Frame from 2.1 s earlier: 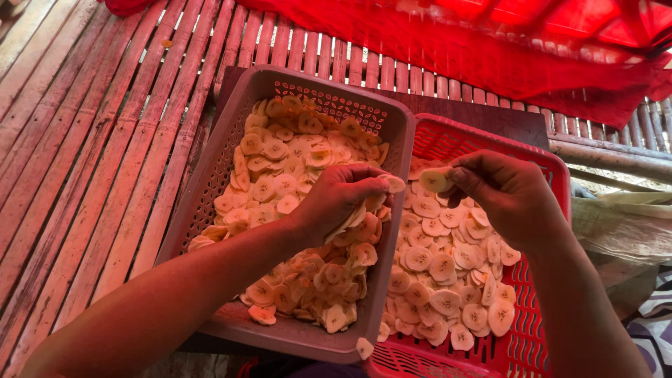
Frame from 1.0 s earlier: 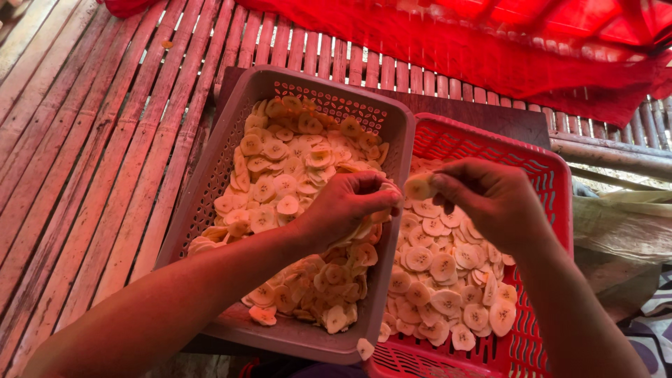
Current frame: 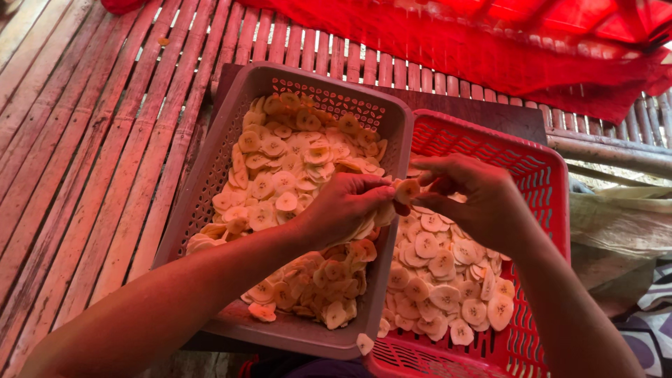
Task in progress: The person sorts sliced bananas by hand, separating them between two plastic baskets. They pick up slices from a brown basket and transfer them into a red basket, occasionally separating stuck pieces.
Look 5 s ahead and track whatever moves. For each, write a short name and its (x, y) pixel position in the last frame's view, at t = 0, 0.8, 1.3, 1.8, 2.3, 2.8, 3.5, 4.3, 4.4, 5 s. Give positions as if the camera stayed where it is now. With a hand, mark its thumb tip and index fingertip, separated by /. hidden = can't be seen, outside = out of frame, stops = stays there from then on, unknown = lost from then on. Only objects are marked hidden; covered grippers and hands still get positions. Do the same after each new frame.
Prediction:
bunch of banana slices: (373, 217) (369, 214) (356, 190) (354, 211) (361, 212) (367, 216) (367, 220) (370, 222) (368, 222) (368, 215)
left hand: (388, 190)/(404, 198) (387, 186)/(395, 193) (354, 151)/(380, 165) (368, 157)/(394, 186) (385, 176)/(401, 186) (389, 185)/(401, 179) (391, 191)/(399, 182) (391, 190)/(400, 192) (393, 193)/(404, 194) (390, 186)/(398, 186)
right hand: (422, 197)/(417, 168) (443, 181)/(438, 167) (391, 267)/(387, 258) (384, 211)/(382, 191) (425, 189)/(416, 166) (415, 189)/(416, 173) (418, 188)/(411, 176) (411, 212)/(420, 180) (406, 206)/(413, 180) (442, 255)/(446, 251)

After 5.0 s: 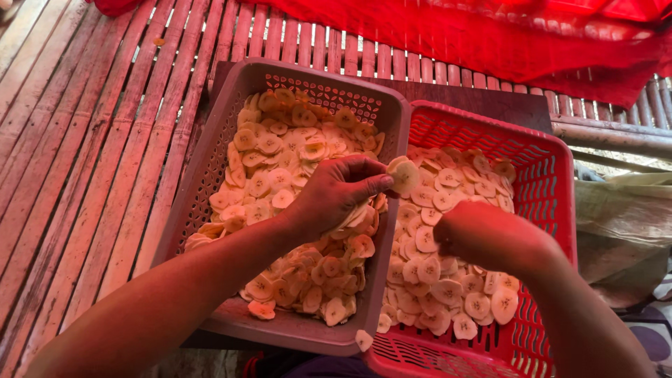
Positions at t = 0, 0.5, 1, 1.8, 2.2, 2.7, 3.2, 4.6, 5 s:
bunch of banana slices: (363, 210) (367, 218) (361, 215) (366, 221) (364, 214) (370, 220) (355, 211) (375, 182) (383, 186)
banana slice: hidden hidden (401, 175) (408, 189) (476, 289) (477, 308) stops
left hand: (385, 180)/(394, 179) (389, 186)/(402, 188) (380, 176)/(389, 180) (387, 188)/(400, 195) (380, 175)/(388, 184) (394, 188)/(402, 193) (355, 148)/(387, 179) (384, 187)/(391, 208) (387, 179)/(407, 199)
right hand: (443, 248)/(446, 244) (422, 191)/(421, 165) (425, 181)/(423, 161) (414, 197)/(410, 168) (468, 278)/(464, 277) (427, 187)/(420, 177) (423, 273)/(428, 263) (401, 207)/(401, 177) (426, 190)/(419, 178)

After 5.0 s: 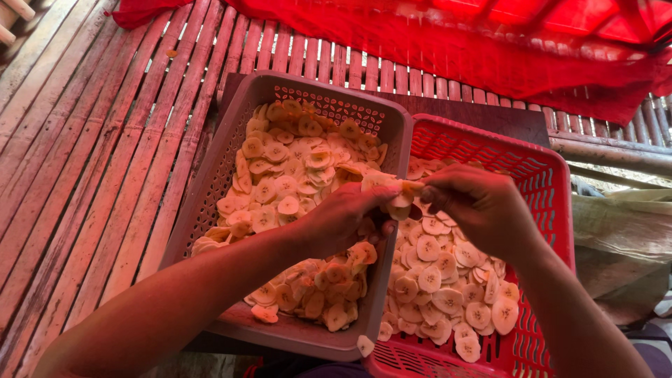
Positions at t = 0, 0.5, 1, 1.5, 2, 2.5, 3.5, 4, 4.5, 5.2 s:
bunch of banana slices: (386, 193) (385, 191) (388, 197) (390, 189) (409, 205) (401, 197) (405, 208) (407, 188) (397, 193) hidden
left hand: (390, 186)/(409, 206) (373, 164)/(409, 188) (383, 182)/(399, 218) (385, 183)/(411, 219) (397, 210)/(412, 223) (395, 203)/(408, 213) (391, 204)/(405, 214) (395, 205)/(411, 200) (390, 196)/(393, 197) (396, 215)/(404, 215)
right hand: (428, 197)/(421, 186) (457, 266)/(450, 264) (399, 211)/(405, 195) (489, 226)/(482, 218) (479, 242)/(480, 237) (433, 216)/(423, 199) (415, 236)/(416, 196) (418, 208)/(416, 193) (453, 206)/(450, 199) (432, 221)/(423, 212)

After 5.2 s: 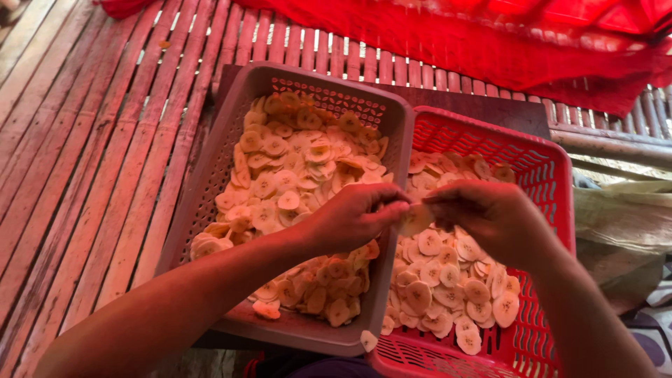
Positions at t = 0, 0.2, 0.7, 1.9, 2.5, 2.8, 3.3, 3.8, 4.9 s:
handful of banana slices: hidden hidden hidden (280, 127) (290, 134) (365, 169) (387, 182) (383, 185) (390, 196)
left hand: (401, 211)/(408, 211) (373, 188)/(398, 187) (306, 159)/(351, 112) (282, 147)/(291, 128) (295, 157)/(313, 121) (353, 156)/(385, 150) (389, 179)/(400, 181) (389, 162)/(402, 176) (393, 174)/(415, 178)
right hand: (437, 218)/(428, 208) (439, 253)/(432, 241) (372, 229)/(353, 203) (419, 315)/(410, 294) (425, 300)/(414, 285) (440, 190)/(433, 170) (413, 203)/(407, 181) (423, 189)/(421, 173) (487, 273)/(490, 276)

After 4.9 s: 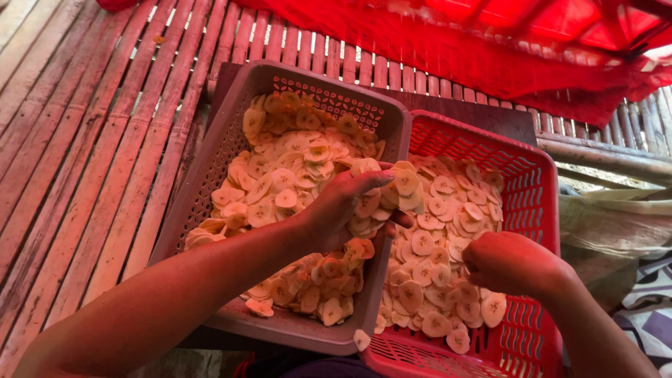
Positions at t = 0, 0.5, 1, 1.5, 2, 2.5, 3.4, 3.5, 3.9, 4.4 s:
handful of banana slices: (384, 194) (375, 190) (376, 191) (379, 194) (376, 194) (378, 193) (374, 190) (372, 187) (363, 171) (323, 126)
left hand: (387, 173)/(408, 178) (384, 183)/(401, 174) (378, 176)/(400, 170) (372, 165)/(399, 174) (377, 166)/(402, 169) (370, 158)/(401, 169) (370, 151)/(400, 163) (365, 150)/(394, 161) (350, 134)/(383, 143) (291, 85)/(337, 94)
right hand: (475, 270)/(478, 273) (399, 204)/(409, 176) (450, 188)/(447, 180) (425, 231)/(439, 207) (455, 190)/(442, 185) (424, 233)/(428, 207) (467, 285)/(465, 275) (456, 284)/(457, 274) (399, 208)/(416, 168) (380, 175)/(378, 166)

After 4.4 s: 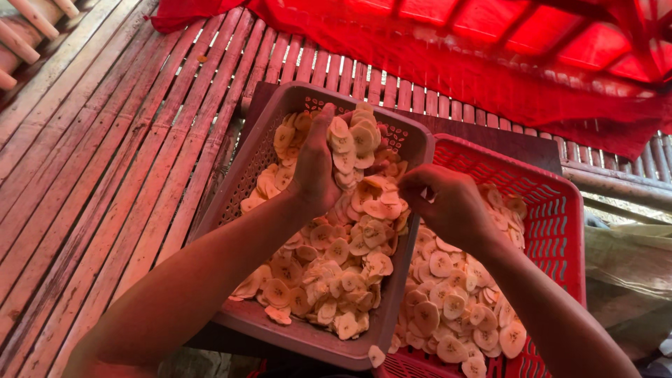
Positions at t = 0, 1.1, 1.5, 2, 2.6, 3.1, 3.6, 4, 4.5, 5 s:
handful of banana slices: (353, 145) (385, 186) (391, 187) (400, 201) (399, 202) (399, 205) (394, 208) (395, 206) (397, 206) (393, 223)
left hand: (327, 106)/(368, 116) (383, 156)/(409, 162) (389, 163)/(415, 166) (392, 160)/(430, 174) (405, 187)/(428, 177) (396, 177)/(428, 179) (386, 163)/(431, 186) (406, 192)/(426, 196) (384, 158)/(430, 182) (372, 155)/(434, 200)
right hand: (404, 194)/(403, 185) (408, 201)/(414, 191) (475, 238)/(468, 229) (445, 242)/(444, 221) (442, 215)/(437, 203) (468, 289)/(469, 276) (413, 221)/(418, 204) (438, 191)/(431, 189) (486, 287)/(482, 285) (399, 214)/(398, 182)

